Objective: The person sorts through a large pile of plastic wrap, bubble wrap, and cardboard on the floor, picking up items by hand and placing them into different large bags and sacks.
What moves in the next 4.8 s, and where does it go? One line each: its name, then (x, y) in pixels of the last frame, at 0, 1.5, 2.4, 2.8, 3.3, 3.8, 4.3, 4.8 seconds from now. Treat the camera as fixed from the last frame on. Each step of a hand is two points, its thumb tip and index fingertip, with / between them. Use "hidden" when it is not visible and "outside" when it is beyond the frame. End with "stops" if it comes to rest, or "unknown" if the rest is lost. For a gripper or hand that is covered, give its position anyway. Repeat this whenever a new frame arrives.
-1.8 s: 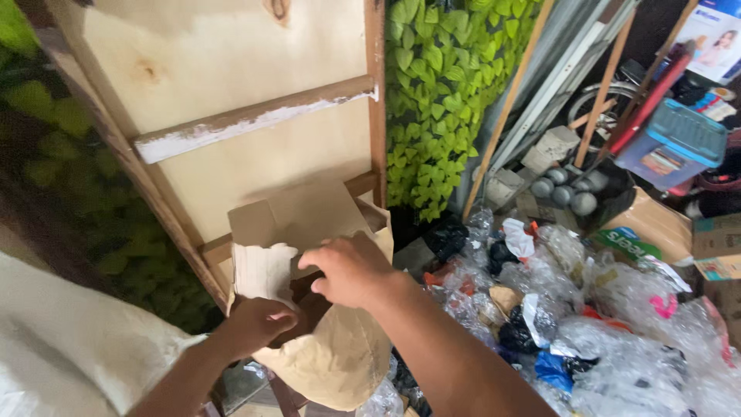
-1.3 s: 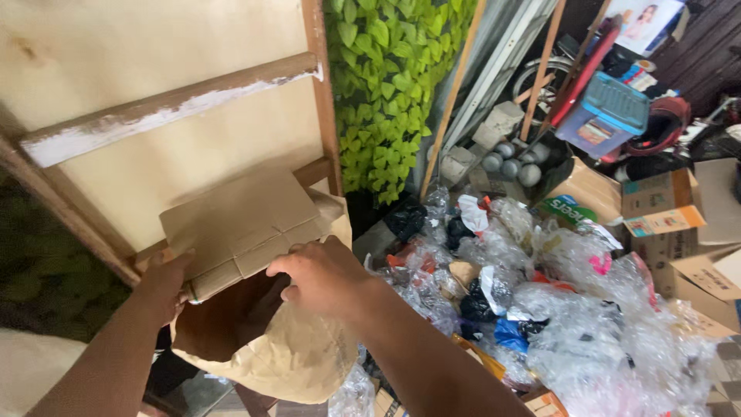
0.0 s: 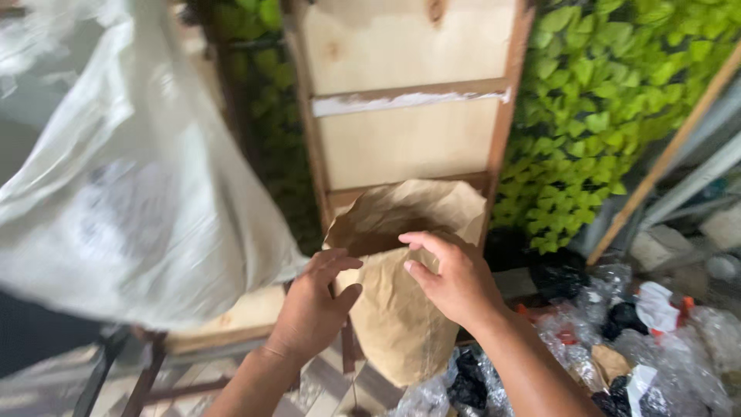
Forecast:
left hand: (357, 292)/(358, 266) outside outside unknown

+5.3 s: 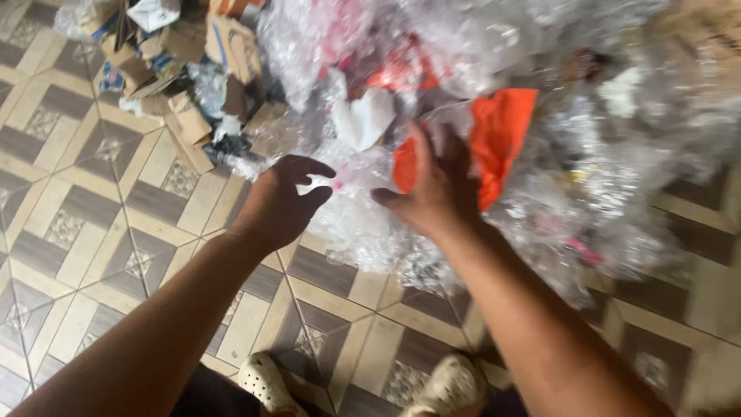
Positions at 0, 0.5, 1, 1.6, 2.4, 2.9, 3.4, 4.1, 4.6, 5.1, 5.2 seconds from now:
orange and clear plastic bag: (480, 145) (461, 161) (463, 155) (351, 160) (446, 162) (433, 270) (429, 271) (362, 192) (406, 248) (384, 263) (384, 264)
crumpled clear plastic wrap with pink mark: (361, 208) (361, 208) (361, 208) (361, 208) (361, 208) (361, 208) (361, 208) (361, 208) (361, 208) (345, 207) (347, 206)
small clear plastic film: hidden hidden hidden hidden hidden hidden hidden (318, 157) (235, 136) (248, 147) (247, 145)
left hand: (332, 192)/(334, 173) (338, 212)/(338, 197) (340, 204)/(335, 182) (312, 158)/(315, 132) (319, 169)/(307, 155) (354, 241)/(356, 195) (346, 227)/(347, 194) (327, 185)/(307, 147) (254, 147)/(236, 139) (271, 159)/(242, 141) (272, 161)/(244, 141)
right hand: (380, 202)/(417, 121) (401, 218)/(418, 158) (423, 183)/(426, 176) (327, 183)/(337, 158) (463, 141)/(455, 152) (426, 264)/(428, 204) (436, 238)/(439, 235) (362, 193)/(355, 164) (397, 240)/(392, 237) (385, 248)/(362, 207) (383, 247)/(365, 216)

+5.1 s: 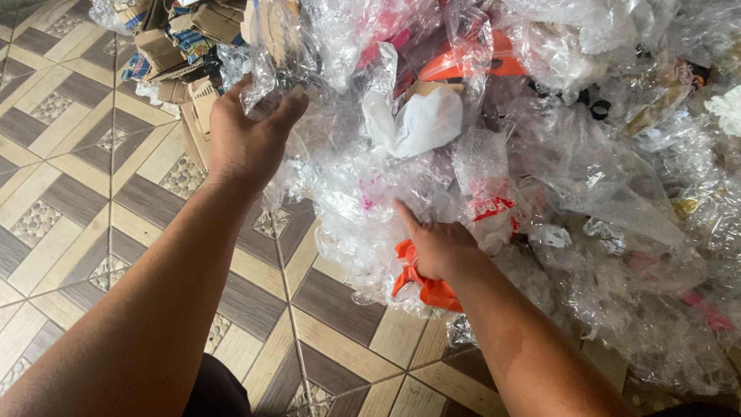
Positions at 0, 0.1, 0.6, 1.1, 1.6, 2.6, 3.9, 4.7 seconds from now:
orange and clear plastic bag: (425, 280) (423, 283) (419, 282) (481, 200) hidden hidden hidden hidden
small clear plastic film: (272, 81) (270, 79) (285, 87) outside hidden hidden hidden hidden
left hand: (301, 97)/(264, 79) (302, 101)/(267, 80) (311, 112)/(276, 89) outside unknown
right hand: (429, 259)/(403, 204) (425, 259)/(405, 217) (416, 243)/(400, 220) (478, 129)/(454, 107) unknown

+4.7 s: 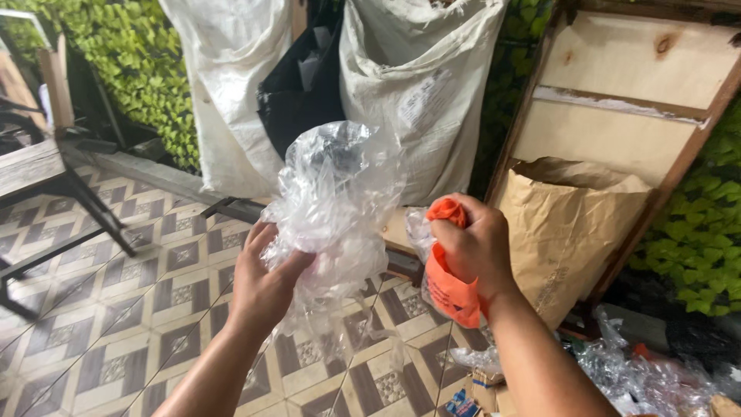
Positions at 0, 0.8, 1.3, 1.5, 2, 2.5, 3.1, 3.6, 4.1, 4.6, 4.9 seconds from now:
orange and clear plastic bag: (448, 264) (389, 151) (427, 127) (422, 103) (412, 77) (400, 81) (379, 44) (422, 75) (393, 49) (392, 74) (421, 72)
crumpled clear plastic wrap with pink mark: (333, 214) (327, 107) (303, 6) outside outside (392, 51) (395, 57) (399, 63) (367, 51) (388, 51) (401, 62)
left hand: (309, 257)/(298, 233) (307, 128)/(295, 115) (301, 35)/(299, 25) (312, 2)/outside outside (375, 68)/(374, 54) (365, 82)/(375, 82) (382, 81)/(370, 83) (353, 18)/(370, 44) (370, 79)/(364, 91) (372, 70)/(365, 85)
right hand: (438, 225)/(430, 221) (388, 113)/(385, 109) (430, 88)/(428, 81) (425, 65)/(424, 57) (414, 40)/(414, 33) (400, 49)/(402, 41) (379, 11)/(381, 8) (382, 71)/(390, 68) (356, 58)/(361, 22) (397, 45)/(404, 22) (392, 86)/(400, 83)

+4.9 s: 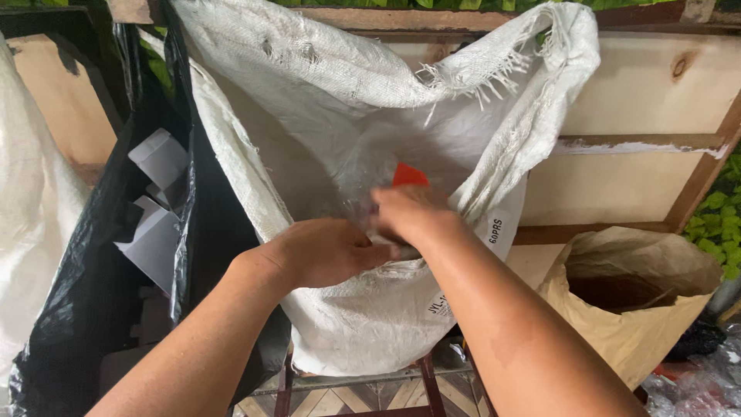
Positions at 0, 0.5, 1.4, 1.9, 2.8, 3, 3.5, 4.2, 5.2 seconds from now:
orange and clear plastic bag: (405, 183) (418, 192) (482, 191) hidden hidden hidden hidden hidden hidden
crumpled clear plastic wrap with pink mark: (370, 180) (366, 194) hidden hidden hidden hidden hidden hidden hidden
left hand: (394, 255)/(363, 273) (387, 284)/(365, 264) (539, 281)/(541, 259) outside outside outside outside outside unknown
right hand: (383, 232)/(380, 214) (369, 222)/(371, 216) (707, 335)/(731, 308) outside unknown

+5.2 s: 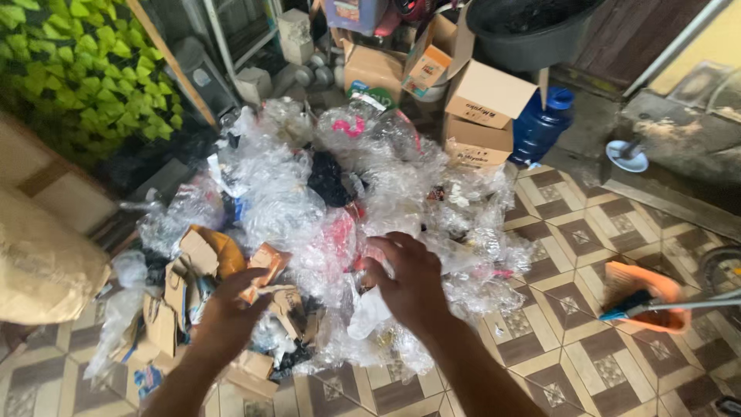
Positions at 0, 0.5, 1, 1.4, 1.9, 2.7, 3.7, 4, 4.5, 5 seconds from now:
small white plastic bag: (370, 313) (370, 313) (370, 313) (370, 313) (370, 313) (370, 313) (365, 308) (409, 289) (413, 286) (438, 284)
left hand: (271, 293)/(262, 267) (340, 274)/(331, 254) (423, 260)/(411, 241) (464, 267)/(449, 250) (424, 290)/(408, 276) (400, 312)/(387, 306) (396, 312)/(380, 305) (410, 300)/(403, 297) (418, 297)/(417, 286) (413, 297)/(405, 294)
right hand: (370, 260)/(373, 241) (421, 238)/(420, 219) (487, 227)/(482, 211) (506, 228)/(496, 213) (487, 248)/(478, 230) (446, 286)/(442, 275) (444, 289)/(437, 275) (432, 286)/(417, 271) (429, 294)/(426, 290) (447, 280)/(437, 257)

